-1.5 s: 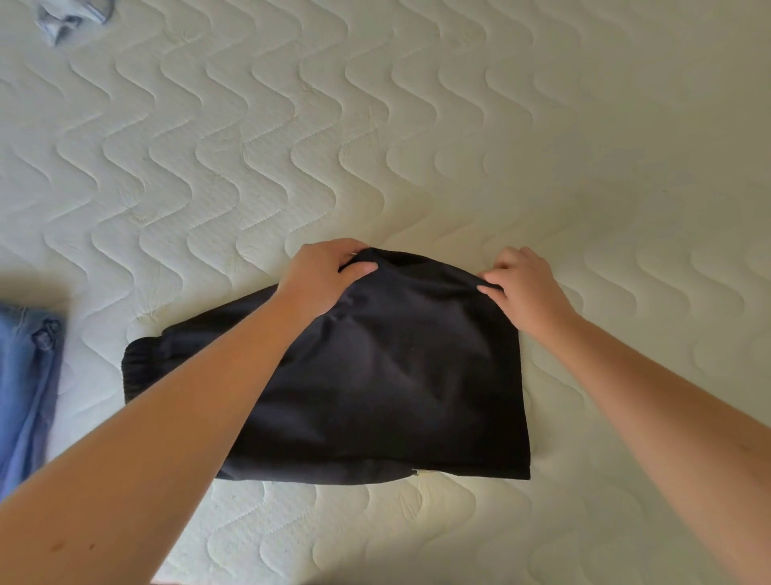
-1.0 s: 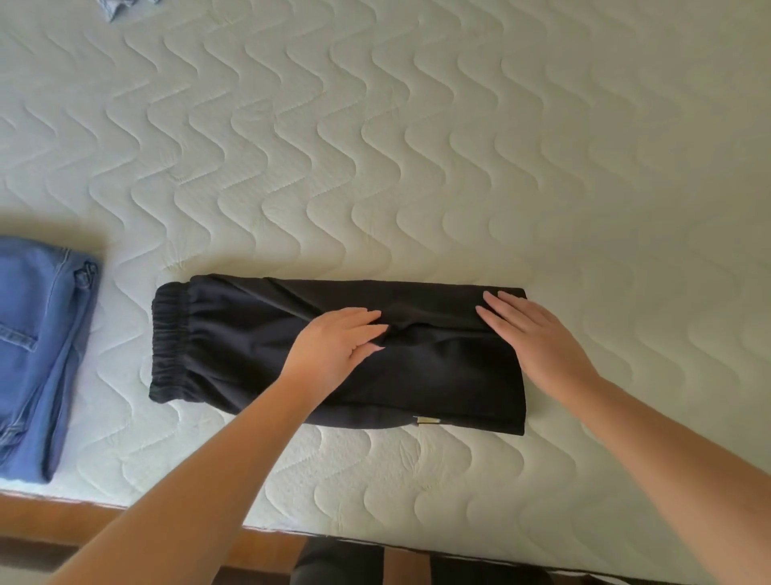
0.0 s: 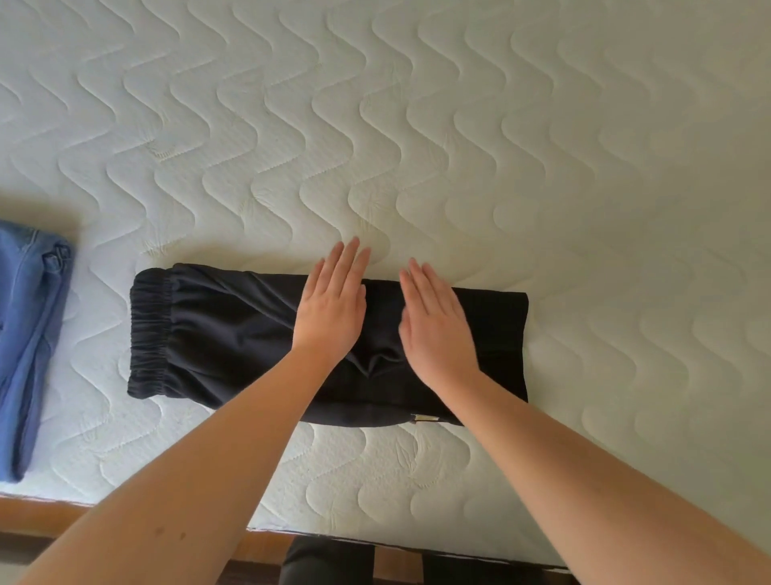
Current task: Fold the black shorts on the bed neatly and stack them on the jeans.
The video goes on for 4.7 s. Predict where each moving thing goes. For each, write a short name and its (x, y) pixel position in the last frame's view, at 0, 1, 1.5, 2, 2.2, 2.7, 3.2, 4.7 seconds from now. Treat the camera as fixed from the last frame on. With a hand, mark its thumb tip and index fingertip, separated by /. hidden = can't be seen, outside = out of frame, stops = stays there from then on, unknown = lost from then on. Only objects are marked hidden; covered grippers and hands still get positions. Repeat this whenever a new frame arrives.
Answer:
black shorts: (337, 350) (337, 350) (347, 346) (336, 352) (336, 352) (336, 352) (350, 352) (301, 344)
left hand: (360, 286)/(357, 249) (246, 291)/(232, 261) (200, 282)/(213, 268) (227, 311)/(246, 269) (310, 326)/(316, 290) (365, 359)/(370, 321) (415, 384)/(408, 338) (205, 279)/(232, 298)
right hand: (407, 309)/(409, 270) (386, 316)/(404, 275) (257, 325)/(264, 277) (329, 347)/(349, 304) (363, 343)/(383, 305) (501, 338)/(527, 321) (513, 328)/(532, 341) (240, 331)/(253, 280)

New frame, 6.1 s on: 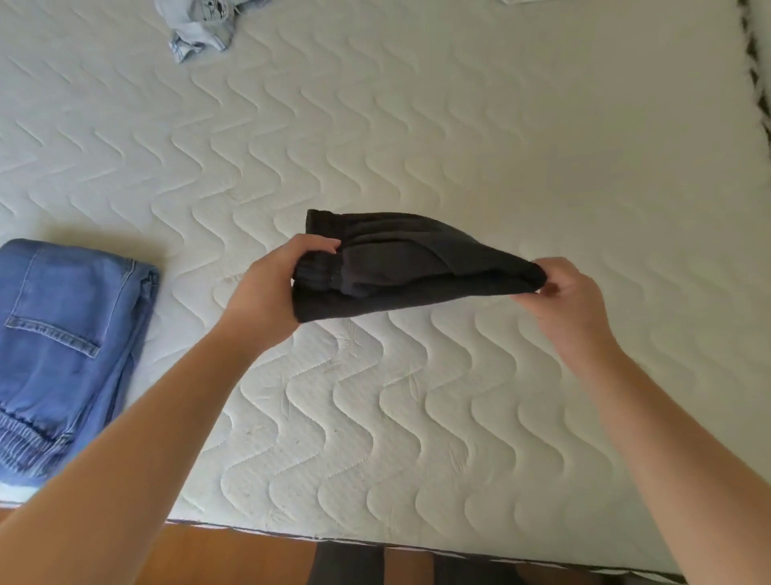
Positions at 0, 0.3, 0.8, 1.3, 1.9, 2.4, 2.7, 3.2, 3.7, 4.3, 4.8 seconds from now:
black shorts: (404, 265) (419, 336) (419, 336) (417, 335) (413, 335) (413, 335) (414, 333) (422, 339) (537, 492) outside hidden
left hand: (326, 298)/(337, 248) (335, 395)/(366, 363) (368, 329)/(343, 331) (371, 332)/(335, 318) (404, 321)/(387, 288) (357, 322)/(339, 291) (368, 324)/(325, 315) (379, 338)/(349, 329) (408, 480)/(359, 413) unknown
right hand: (507, 287)/(516, 277) (509, 387)/(498, 357) (431, 359)/(428, 371) (440, 372)/(436, 381) (413, 304)/(424, 274) (459, 317)/(478, 283) (457, 309)/(483, 297) (473, 332)/(485, 299) (658, 476)/(688, 387) outside/(715, 539) outside

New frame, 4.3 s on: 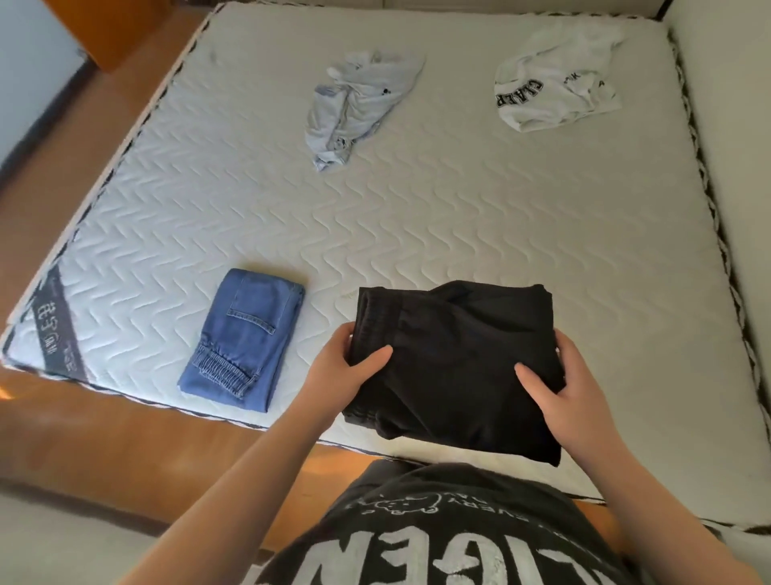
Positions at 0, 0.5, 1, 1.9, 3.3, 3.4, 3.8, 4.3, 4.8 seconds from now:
black shorts: (455, 368) (375, 417) (161, 507) outside (12, 314) (29, 326) (76, 344) (158, 341) (230, 333)
left hand: (392, 346)/(375, 326) (294, 431)/(276, 414) outside/(44, 572) outside outside/(17, 248) (1, 269)/(32, 256) (51, 284)/(85, 273) (158, 285)/(172, 283) (242, 290)/(252, 290)
right hand: (515, 364)/(538, 327) (435, 382)/(436, 333) (197, 441)/(192, 388) (22, 338)/(30, 301) (9, 350)/(37, 338) (23, 368)/(61, 362) (63, 399)/(97, 404) (140, 387)/(157, 399) (216, 373)/(225, 385)

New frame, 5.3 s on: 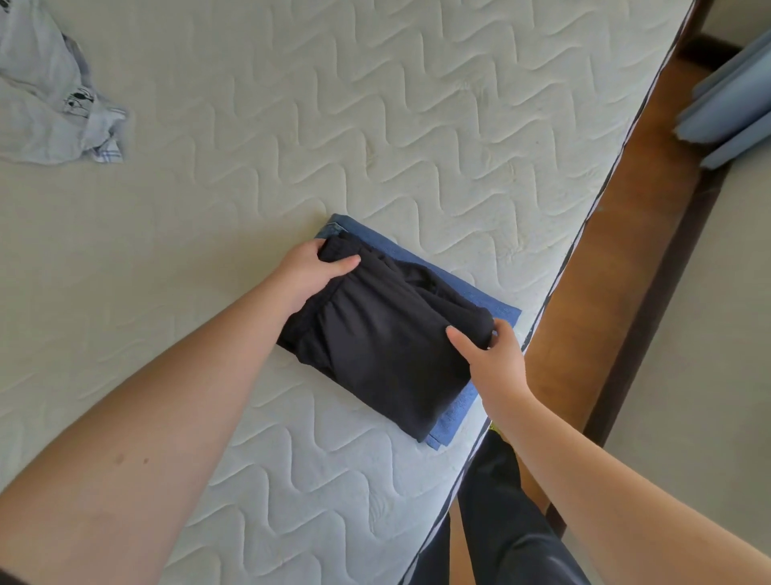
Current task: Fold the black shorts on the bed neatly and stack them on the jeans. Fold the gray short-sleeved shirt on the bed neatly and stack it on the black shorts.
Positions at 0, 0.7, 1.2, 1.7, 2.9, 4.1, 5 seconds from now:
left hand: (363, 258)/(348, 252) (365, 299)/(378, 267) (374, 301)/(373, 260) (375, 306)/(369, 266) outside unknown
right hand: (450, 326)/(478, 318) (420, 318)/(441, 279) (396, 325)/(432, 285) (430, 370)/(452, 325) unknown

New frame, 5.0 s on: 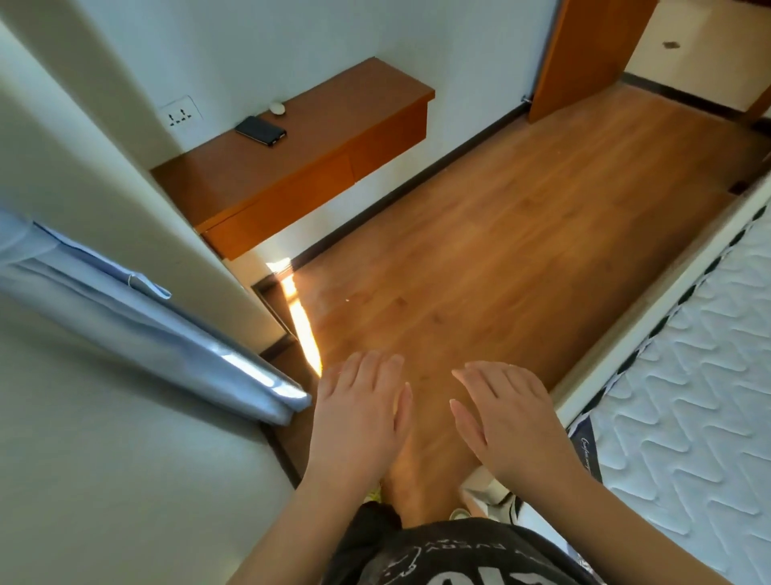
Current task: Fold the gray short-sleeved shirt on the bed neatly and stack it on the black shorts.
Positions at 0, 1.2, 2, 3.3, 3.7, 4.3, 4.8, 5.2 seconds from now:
left hand: (403, 385)/(398, 364) (519, 168)/(520, 162) (566, 58)/(567, 61) outside outside outside outside outside
right hand: (459, 400)/(460, 382) (564, 173)/(567, 183) (589, 62)/(592, 82) outside outside outside outside outside

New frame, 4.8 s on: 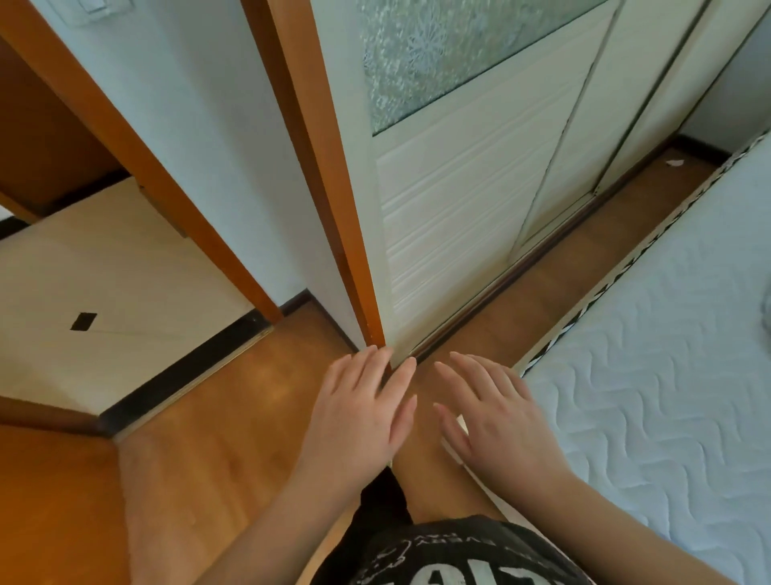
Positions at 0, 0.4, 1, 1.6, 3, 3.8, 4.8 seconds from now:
left hand: (414, 398)/(406, 367) (406, 286)/(413, 271) (523, 210)/(527, 204) (688, 163)/(701, 153) outside outside outside
right hand: (441, 404)/(443, 375) (435, 303)/(449, 285) (547, 229)/(570, 216) (717, 173)/(743, 167) outside outside outside/(769, 328)

